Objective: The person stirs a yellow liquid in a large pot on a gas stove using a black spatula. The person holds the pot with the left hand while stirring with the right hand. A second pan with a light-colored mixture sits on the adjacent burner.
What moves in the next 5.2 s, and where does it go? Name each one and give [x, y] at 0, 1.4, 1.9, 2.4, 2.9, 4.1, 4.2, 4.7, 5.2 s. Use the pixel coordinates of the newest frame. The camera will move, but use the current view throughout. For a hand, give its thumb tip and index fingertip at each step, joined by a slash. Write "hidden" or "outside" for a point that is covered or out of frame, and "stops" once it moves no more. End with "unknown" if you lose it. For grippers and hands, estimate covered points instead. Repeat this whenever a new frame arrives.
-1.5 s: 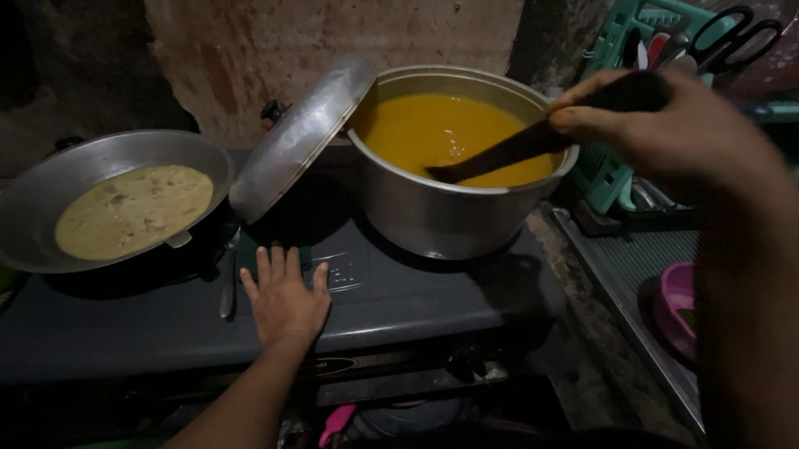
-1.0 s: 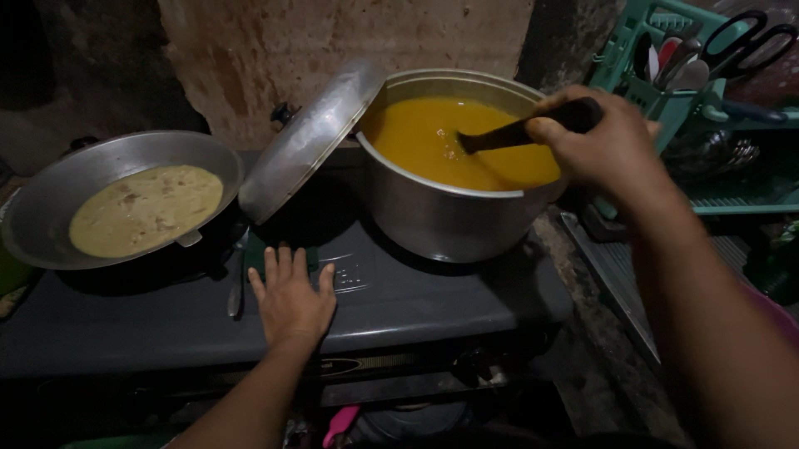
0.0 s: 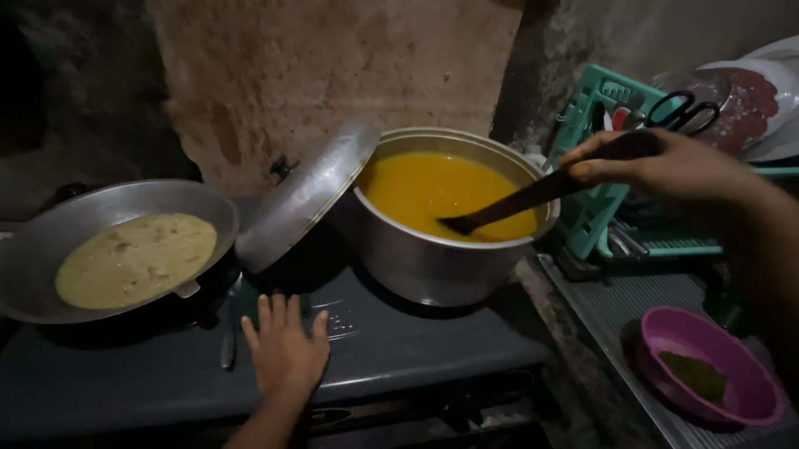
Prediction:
black spatula: [547, 188] [561, 203] [531, 213] [484, 209] [520, 200] [494, 196] [501, 195] [570, 197] [545, 202]
right hand: [579, 173]/[568, 169] [596, 212]/[576, 201] [542, 225]/[537, 211] [503, 220]/[502, 203] [531, 212]/[529, 195] [508, 196]/[512, 184] [518, 199]/[519, 187] [589, 195]/[586, 188] [569, 185]/[568, 190]

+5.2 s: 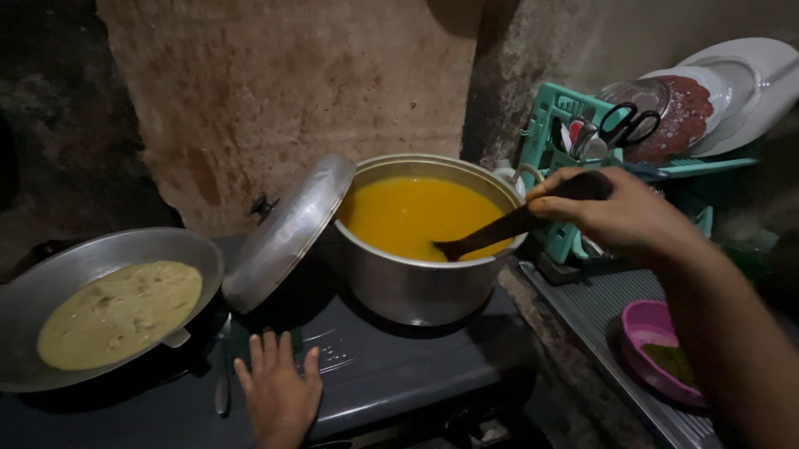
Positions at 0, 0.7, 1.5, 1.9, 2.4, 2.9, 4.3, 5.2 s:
black spatula: [518, 221] [470, 212] [540, 216] [487, 222] [459, 215] [534, 211] [499, 214] [479, 224]
right hand: [537, 204]/[538, 208] [481, 212]/[483, 199] [554, 199]/[552, 199] [504, 208]/[508, 209] [472, 214]/[475, 202] [554, 206]/[551, 199] [513, 214]/[511, 205] [497, 211]/[496, 210]

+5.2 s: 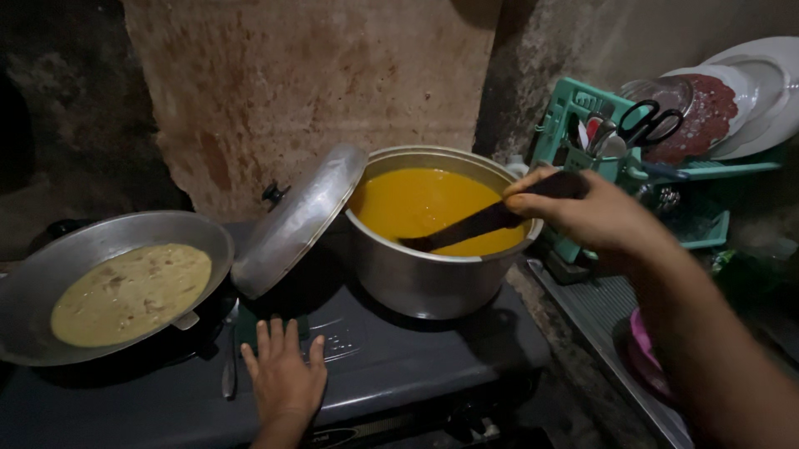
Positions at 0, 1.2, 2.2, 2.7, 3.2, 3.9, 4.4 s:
black spatula: [494, 217] [539, 215] [494, 210] [539, 217] [486, 220] [506, 215] [526, 222]
right hand: [514, 203]/[512, 203] [551, 206]/[554, 204] [507, 219]/[506, 206] [552, 214]/[556, 207] [503, 212]/[503, 208] [520, 221]/[516, 211] [536, 215]/[536, 213]

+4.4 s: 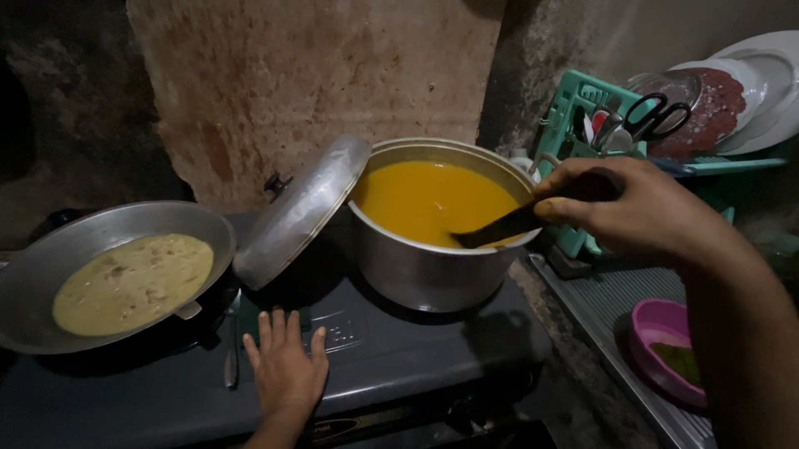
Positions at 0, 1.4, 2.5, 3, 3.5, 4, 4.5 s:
black spatula: [531, 215] [544, 212] [490, 210] [549, 211] [484, 218] [483, 202] [549, 208]
right hand: [541, 208]/[541, 206] [556, 204]/[559, 202] [501, 222]/[498, 204] [563, 198]/[562, 193] [508, 214]/[507, 207] [493, 200]/[498, 187] [567, 206]/[564, 197]

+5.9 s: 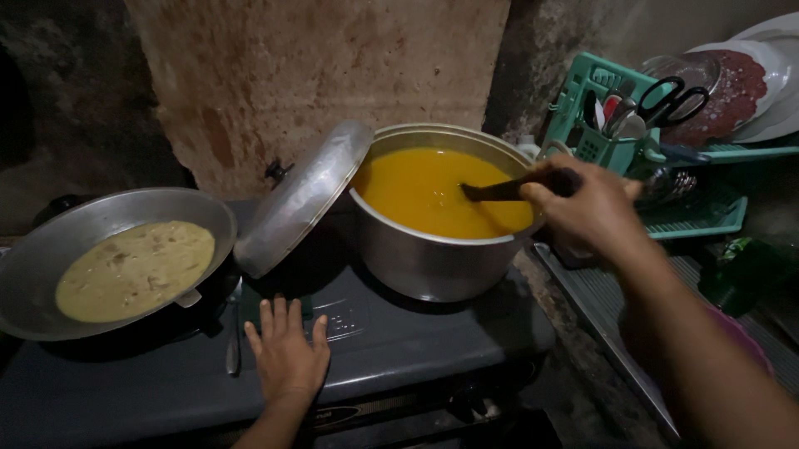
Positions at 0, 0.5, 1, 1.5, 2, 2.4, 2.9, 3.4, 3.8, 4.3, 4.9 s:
black spatula: [516, 190] [559, 196] [500, 197] [507, 187] [540, 202] [491, 210] [478, 190] [539, 196] [558, 201] [477, 204] [501, 193]
right hand: [528, 194]/[530, 187] [582, 192]/[577, 181] [517, 189]/[517, 184] [521, 192]/[522, 185] [552, 193]/[556, 193] [500, 190]/[505, 198] [488, 185]/[493, 179] [554, 185]/[550, 183] [577, 181]/[577, 189] [500, 192]/[500, 196] [514, 193]/[517, 187]

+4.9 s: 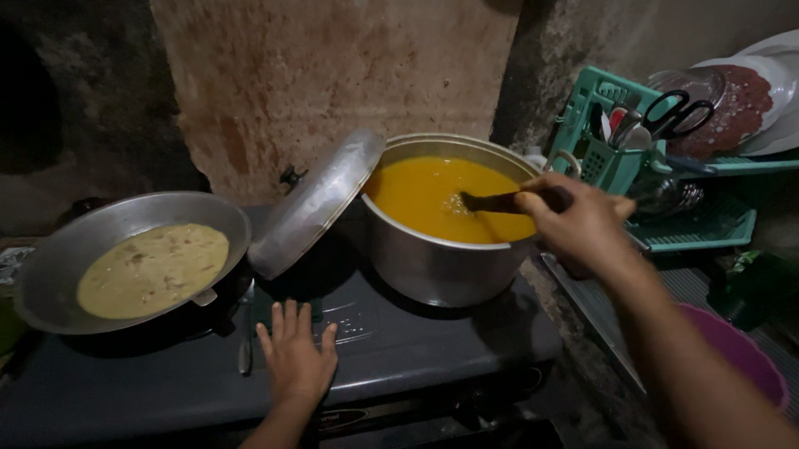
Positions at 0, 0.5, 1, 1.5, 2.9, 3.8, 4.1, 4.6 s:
black spatula: [511, 202] [572, 208] [506, 219] [507, 208] [482, 212] [575, 202] [576, 204] [493, 217]
right hand: [524, 203]/[527, 197] [596, 190]/[591, 196] [532, 209]/[526, 213] [522, 202]/[524, 197] [497, 200]/[494, 199] [600, 191]/[597, 196] [598, 172]/[592, 181] [519, 206]/[516, 208]

